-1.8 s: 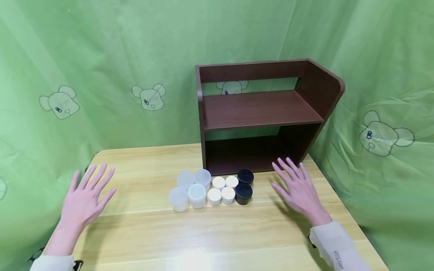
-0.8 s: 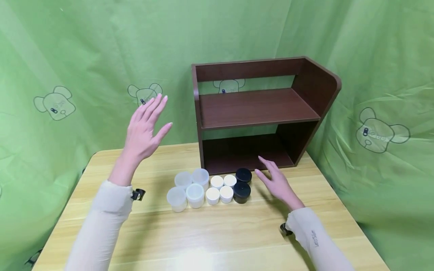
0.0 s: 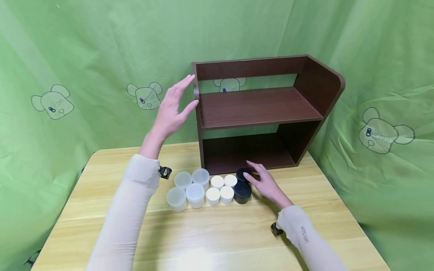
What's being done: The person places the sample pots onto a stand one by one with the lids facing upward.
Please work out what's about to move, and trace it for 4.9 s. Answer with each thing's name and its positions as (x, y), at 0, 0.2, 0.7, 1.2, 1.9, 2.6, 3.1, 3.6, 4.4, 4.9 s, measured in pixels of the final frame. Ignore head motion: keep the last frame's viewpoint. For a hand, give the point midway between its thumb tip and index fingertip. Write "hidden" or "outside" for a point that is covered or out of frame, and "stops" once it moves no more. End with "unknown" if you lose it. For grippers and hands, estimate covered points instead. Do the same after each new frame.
black sample pot: (243, 175) (243, 175) (243, 175) (244, 175) (245, 175) (245, 174) (246, 169) (246, 161) (243, 131) (230, 113)
right hand: (256, 166) (253, 169) (251, 171) (251, 171) (252, 170) (253, 168) (253, 163) (253, 156) (252, 125) (237, 106)

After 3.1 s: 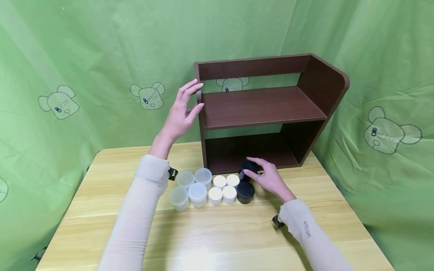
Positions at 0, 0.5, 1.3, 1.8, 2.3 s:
black sample pot: (248, 169) (249, 161) (245, 131) (232, 113) (223, 97)
right hand: (256, 163) (255, 156) (254, 125) (239, 105) (230, 88)

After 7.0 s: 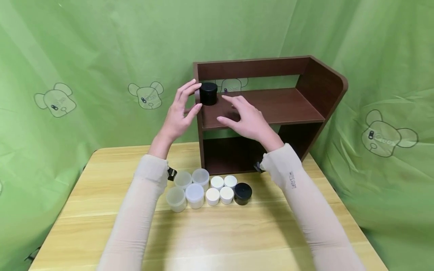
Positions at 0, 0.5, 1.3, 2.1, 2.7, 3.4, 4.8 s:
black sample pot: (243, 193) (243, 193) (243, 193) (243, 193) (243, 193) (242, 193) (246, 181)
right hand: (230, 108) (237, 130) (250, 171) (252, 188) (250, 190) (248, 193) (252, 181)

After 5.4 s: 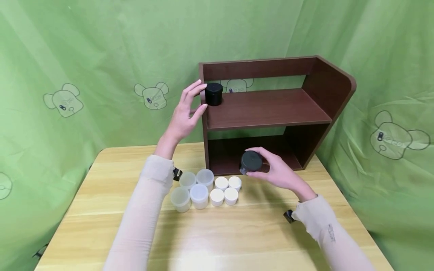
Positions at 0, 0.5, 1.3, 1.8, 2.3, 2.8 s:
black sample pot: (251, 162) (246, 147) (237, 121) (227, 110) (221, 105) (218, 105)
right hand: (256, 163) (251, 148) (242, 120) (234, 109) (227, 103) (227, 102)

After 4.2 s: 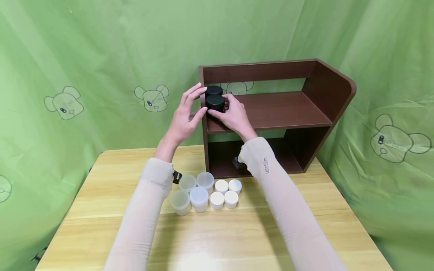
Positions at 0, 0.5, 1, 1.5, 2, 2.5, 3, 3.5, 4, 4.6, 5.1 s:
right hand: (226, 104) (226, 105) (227, 103) (232, 104) (237, 111) (238, 134) (253, 163) (260, 178) (253, 184) (246, 185) (243, 185)

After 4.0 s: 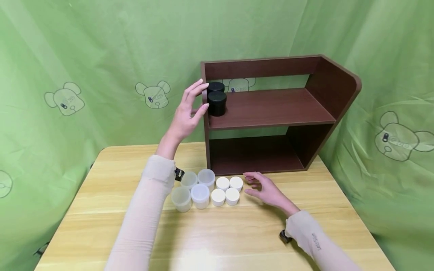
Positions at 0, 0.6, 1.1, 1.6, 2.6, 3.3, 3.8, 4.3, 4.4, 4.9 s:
small white sample pot: (236, 184) (236, 184) (236, 183) (236, 183) (240, 174) (242, 158) (244, 142) (247, 118) (247, 113) (245, 95)
right hand: (254, 182) (247, 182) (244, 182) (244, 183) (247, 173) (249, 157) (251, 140) (253, 117) (253, 113) (252, 94)

